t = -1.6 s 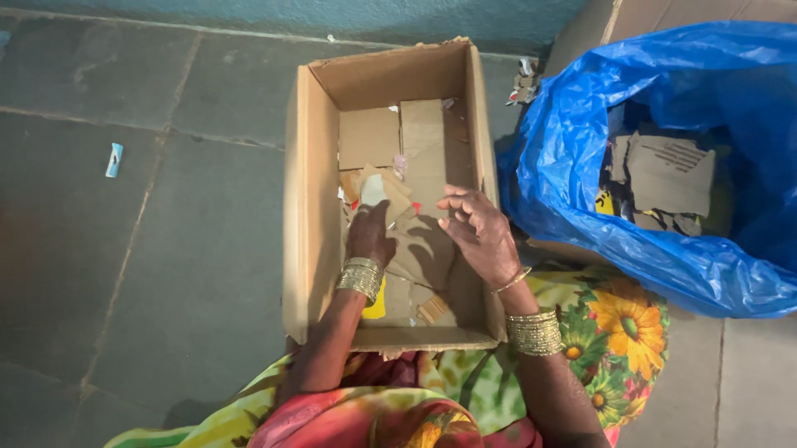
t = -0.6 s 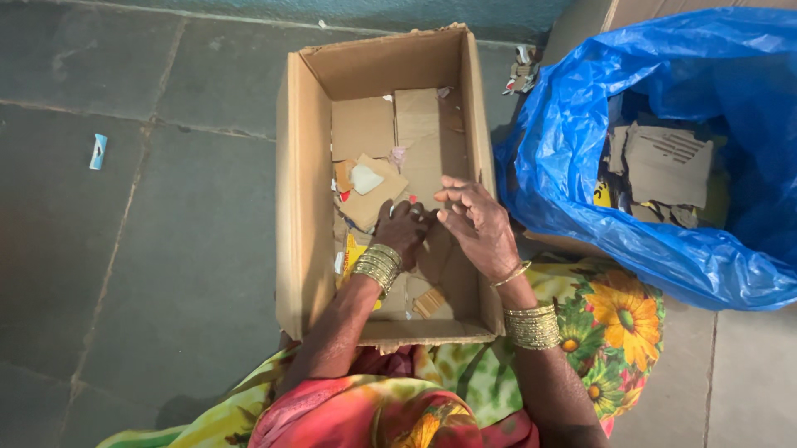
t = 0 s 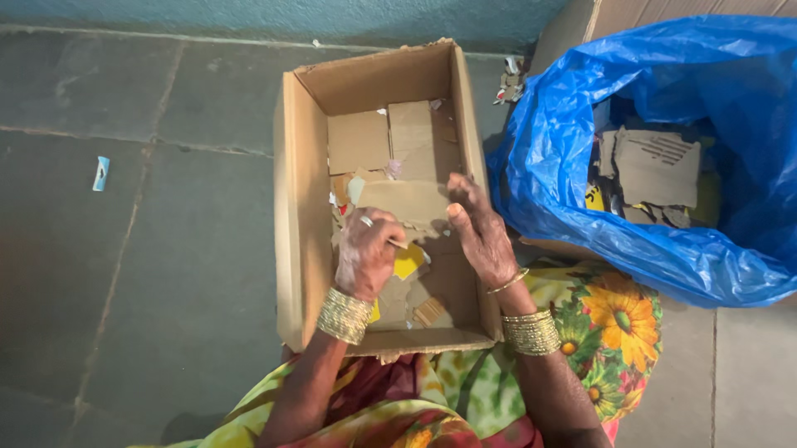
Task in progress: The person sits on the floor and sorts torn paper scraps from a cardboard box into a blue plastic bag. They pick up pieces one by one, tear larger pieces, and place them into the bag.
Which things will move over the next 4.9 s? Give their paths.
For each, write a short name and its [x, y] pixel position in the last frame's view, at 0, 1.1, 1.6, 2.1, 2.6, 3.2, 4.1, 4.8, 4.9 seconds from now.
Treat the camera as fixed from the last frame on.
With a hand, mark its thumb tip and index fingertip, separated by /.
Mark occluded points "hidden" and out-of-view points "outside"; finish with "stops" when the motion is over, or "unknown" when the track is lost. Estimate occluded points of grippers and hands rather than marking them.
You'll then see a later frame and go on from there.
large brown cardboard piece: [408, 207] [651, 190] stops
rectangular yellow cardboard piece: [374, 310] [374, 310] [375, 295] [387, 291] [387, 268] [555, 149] [610, 161] stops
rounded yellow cardboard piece: [408, 260] [408, 260] [408, 260] [408, 260] [408, 260] [408, 260] [435, 274] [431, 214] [500, 179]
left hand: [395, 234]/[395, 236] [365, 282]/[352, 223] [367, 277]/[348, 223] [390, 283]/[370, 241] [387, 260]/[386, 239] [376, 229]/[374, 223] [422, 268]/[437, 253] [392, 205]/[394, 187] [389, 202]/[388, 189]
right hand: [447, 211]/[457, 177] [616, 193]/[653, 163] [507, 212]/[516, 184] [460, 232]/[461, 206] [438, 243]/[440, 211] [557, 206]/[601, 157] [575, 191]/[599, 162] [465, 234]/[477, 184] [529, 206]/[570, 157]

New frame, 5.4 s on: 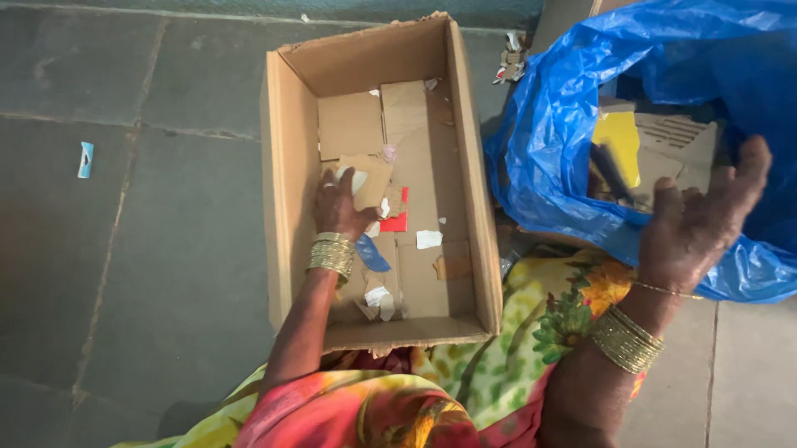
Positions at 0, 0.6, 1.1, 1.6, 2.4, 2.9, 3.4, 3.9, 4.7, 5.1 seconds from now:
rounded yellow cardboard piece: [610, 172] [610, 172] [610, 172] [610, 172] [604, 167] [634, 151] stops
yellow and brown cardboard piece with white patch: [364, 180] [365, 188] [402, 236] [411, 269] [391, 255] [399, 256] [529, 180] [631, 223] stops
squarish white paper scrap: hidden hidden [438, 222] [466, 231] [595, 212] [681, 200] stops
white ribbed cardboard scrap: [376, 296] [376, 296] [376, 296] [376, 296] [376, 296] [376, 296] [376, 296] hidden hidden [378, 242]
blue plastic scrap: [371, 254] [371, 254] [371, 254] [371, 254] [371, 254] [371, 254] [371, 254] [371, 254] [358, 269] [352, 276]
left hand: [377, 213]/[349, 168] [360, 203]/[360, 168] [384, 236]/[399, 208] [400, 252]/[413, 223] [386, 245]/[391, 216] [393, 248]/[403, 218] [375, 242]/[380, 218] [372, 306]/[374, 259] [385, 273]/[392, 272] [386, 252]/[388, 238]
right hand: [663, 188]/[764, 139] [575, 187]/[604, 173] [433, 240]/[448, 185] [483, 236]/[482, 210] [620, 164]/[620, 139] [586, 177]/[601, 149] [596, 151]/[599, 126] [696, 190]/[762, 135] [533, 216]/[545, 183] [388, 264]/[395, 216]

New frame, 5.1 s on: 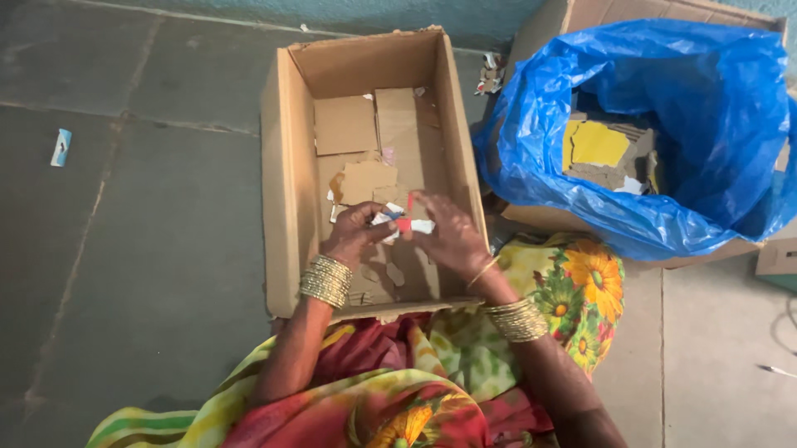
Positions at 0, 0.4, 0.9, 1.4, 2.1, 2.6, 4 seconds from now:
white ribbed cardboard scrap: [384, 219] [402, 225] [546, 156] [614, 141] [614, 141] [614, 141] hidden
blue plastic scrap: [394, 214] [394, 208] [367, 227] [401, 273] [407, 245] [540, 165] [583, 163]
left hand: [392, 228]/[392, 216] [397, 215]/[393, 206] [367, 219]/[364, 215] [395, 263]/[401, 260] [415, 237]/[414, 210] [414, 225]/[412, 199] [397, 211]/[392, 169]
right hand: [402, 230]/[411, 184] [407, 223]/[404, 209] [563, 168]/[570, 145] [595, 165]/[626, 138] [428, 225]/[434, 187] [579, 152]/[578, 148] [610, 136]/[647, 95]

